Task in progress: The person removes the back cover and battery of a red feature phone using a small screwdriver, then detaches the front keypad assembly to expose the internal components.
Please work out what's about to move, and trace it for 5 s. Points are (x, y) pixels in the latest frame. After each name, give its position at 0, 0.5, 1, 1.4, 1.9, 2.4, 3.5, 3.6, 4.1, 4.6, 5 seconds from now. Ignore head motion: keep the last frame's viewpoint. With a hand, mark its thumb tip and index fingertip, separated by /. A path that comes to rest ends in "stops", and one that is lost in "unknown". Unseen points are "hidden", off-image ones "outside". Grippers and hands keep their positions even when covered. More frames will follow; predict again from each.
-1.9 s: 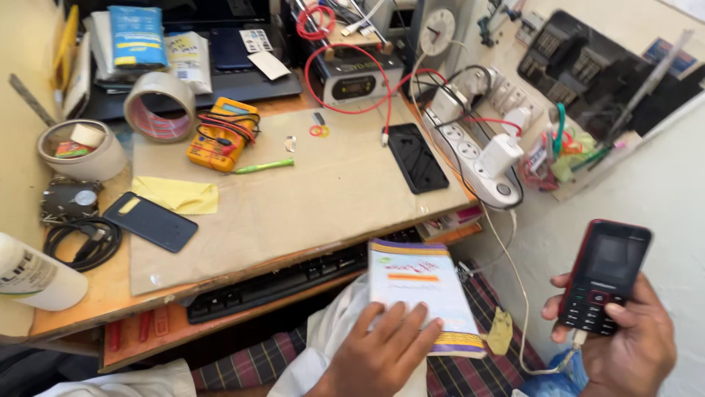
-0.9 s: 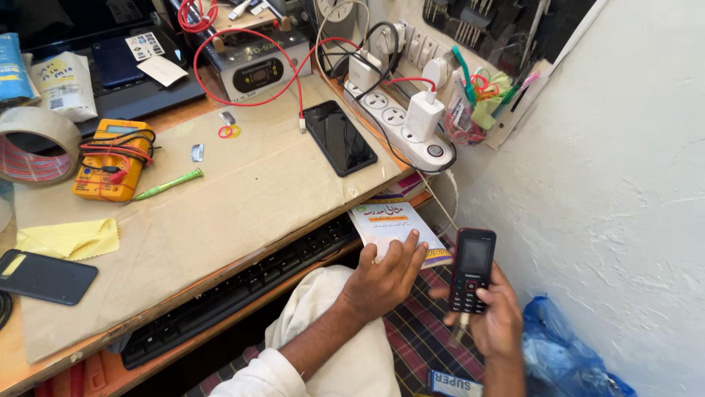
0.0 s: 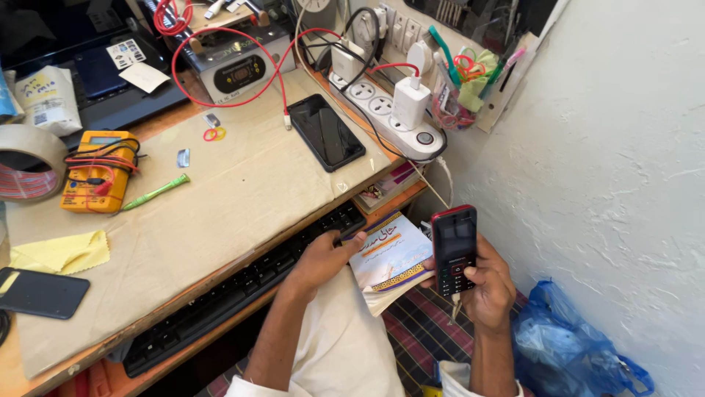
red and black feature phone: (455, 250) (470, 245) (489, 261) (436, 269) (356, 303) (112, 393) (129, 363) (115, 328) (156, 275) (163, 274) (155, 264)
white book with purple trim: (391, 259) (393, 244) (380, 233) (384, 198) (347, 225) stops
small green screwdriver: (154, 193) (154, 193) (154, 193) (154, 193) (154, 193) (154, 193) (210, 232) (207, 234) (197, 245) (302, 285) (253, 279)
white charging cable: (435, 194) (433, 198) (440, 219) (427, 206) (469, 262) (439, 246) (448, 252) stops
left hand: (361, 234)/(340, 241) (367, 248)/(335, 235) (357, 241)/(344, 215) (362, 183)/(349, 180) (277, 303)/(304, 288) outside/(67, 349) outside/(37, 338) (138, 381)/(22, 306) (170, 330)/(83, 268) (167, 295)/(112, 266) (154, 294)/(104, 259)
right hand: (473, 273)/(448, 232) (488, 264)/(460, 231) (501, 277)/(480, 241) (453, 290)/(430, 249) (383, 317)/(361, 270) (182, 350)/(148, 307) (133, 247)/(118, 231) (137, 235)/(124, 218) (164, 238)/(152, 222) (309, 257)/(315, 262) (241, 268)/(266, 252)

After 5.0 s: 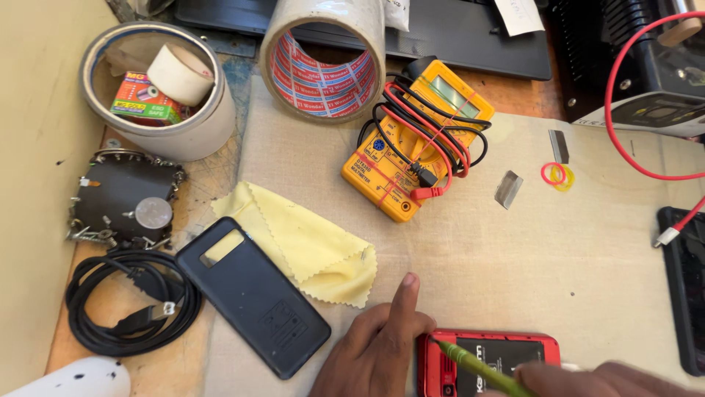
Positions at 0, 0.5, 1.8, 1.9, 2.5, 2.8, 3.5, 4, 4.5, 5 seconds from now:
red and black feature phone: (488, 365) (481, 388) outside outside outside outside outside outside outside outside
small green screwdriver: (485, 371) (491, 363) outside outside outside outside outside outside outside outside
white charging cable: (571, 367) hidden outside outside outside outside hidden hidden hidden hidden
left hand: (432, 365)/(406, 284) outside/(426, 292) outside/(540, 338) outside/(611, 383) outside outside outside outside outside outside
right hand: (503, 371)/(544, 378) (493, 385)/(555, 378) outside outside outside outside outside outside outside outside

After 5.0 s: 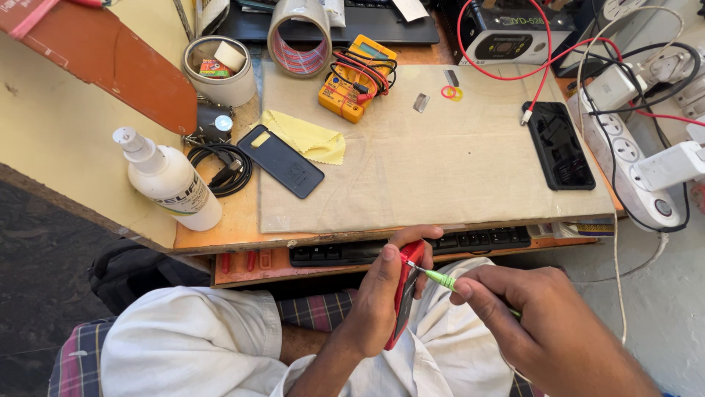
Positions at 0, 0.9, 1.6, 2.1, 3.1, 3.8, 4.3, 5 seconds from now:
red and black feature phone: (404, 293) (385, 283) (387, 265) (372, 266) (377, 248) (383, 204) (388, 125) (381, 114)
small green screwdriver: (449, 282) (445, 270) (415, 284) (427, 268) (405, 174) (377, 136) (417, 60) (419, 90)
left hand: (385, 244)/(440, 233) (372, 230)/(422, 228) (371, 258)/(413, 256) (348, 248)/(397, 243) (339, 185)/(390, 182) (340, 150)/(387, 143) (351, 80)/(391, 66) (352, 79)/(388, 63)
right hand: (467, 296)/(467, 297) (436, 284)/(444, 253) (424, 300)/(410, 269) (439, 277)/(457, 299) (381, 186)/(385, 149) (384, 152)/(365, 117) (421, 58)/(423, 25) (428, 84)/(428, 73)

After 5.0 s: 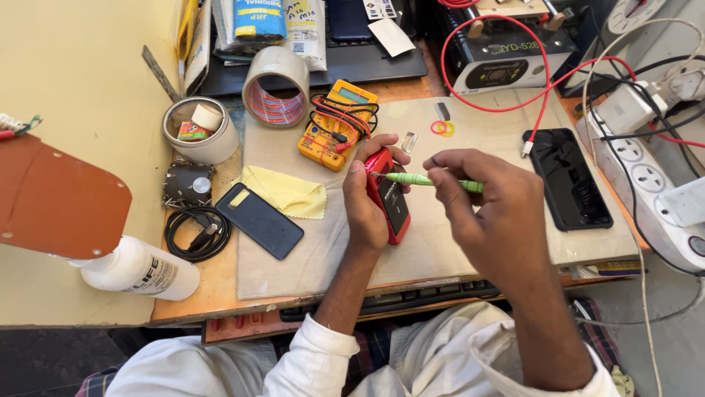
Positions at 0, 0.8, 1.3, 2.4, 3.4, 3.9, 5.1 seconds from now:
red and black feature phone: (388, 196) (389, 185) (391, 184) (395, 210) (397, 231) (398, 237) (393, 241)
small green screwdriver: (427, 181) (454, 156) (444, 154) (461, 189) (455, 206) (446, 203) (455, 209)
left hand: (354, 163)/(393, 139) (342, 147)/(392, 115) (350, 151)/(399, 120) (372, 175)/(417, 149) (375, 195)/(419, 168) (376, 199)/(421, 175) (373, 206)/(418, 179)
right hand: (437, 174)/(436, 161) (458, 153)/(472, 135) (446, 145)/(459, 134) (465, 169)/(454, 208) (436, 208)/(448, 197) (446, 206)/(466, 227) (460, 195)/(455, 181)

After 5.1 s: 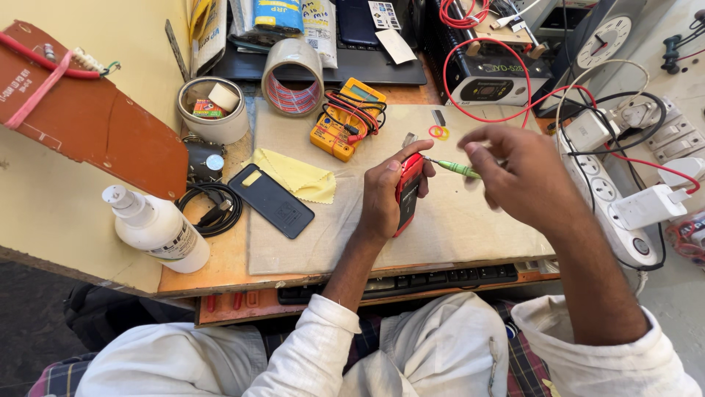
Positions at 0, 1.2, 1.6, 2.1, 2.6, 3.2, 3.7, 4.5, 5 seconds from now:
red and black feature phone: (408, 194) (401, 192) (401, 193) (401, 194) (403, 191) (399, 190) (400, 191) (406, 202) (413, 211)
small green screwdriver: (460, 169) (473, 170) (471, 172) (469, 180) (480, 181) (488, 178) (495, 182) (480, 188) (480, 200)
left hand: (395, 161)/(431, 144) (380, 157)/(419, 142) (379, 157)/(419, 141) (379, 158)/(420, 143) (377, 152)/(419, 140) (418, 156)/(405, 136) (379, 136)/(400, 145) (384, 137)/(426, 161) (389, 149)/(435, 169)
right hand: (466, 156)/(461, 147) (463, 176)/(483, 150) (467, 171)/(483, 144) (463, 180)/(479, 158) (477, 184)/(498, 161) (489, 175)/(503, 162) (494, 179)/(509, 165) (477, 189)/(495, 170) (471, 206)/(492, 180)

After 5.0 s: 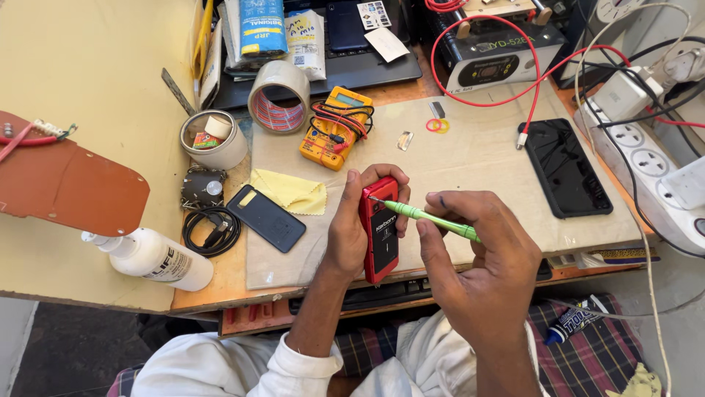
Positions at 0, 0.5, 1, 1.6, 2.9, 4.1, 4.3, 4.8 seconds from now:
red and black feature phone: (381, 229) (384, 230) (384, 220) (383, 207) (404, 173) (411, 238) (409, 250) (382, 231)
small green screwdriver: (430, 218) (436, 210) (435, 194) (435, 182) (477, 173) (450, 159) (441, 163) (487, 191)
left hand: (347, 170)/(404, 182) (356, 171)/(406, 184) (360, 160)/(403, 171) (359, 147)/(402, 160) (425, 169)/(421, 166) (378, 241)/(407, 196) (388, 256)/(420, 211) (391, 239)/(391, 205)
right hand: (425, 224)/(437, 196) (436, 208)/(443, 176) (435, 195)/(446, 165) (447, 177)/(440, 166) (481, 177)/(490, 160) (461, 166)/(475, 156) (453, 171)/(465, 159) (508, 174)/(528, 171)

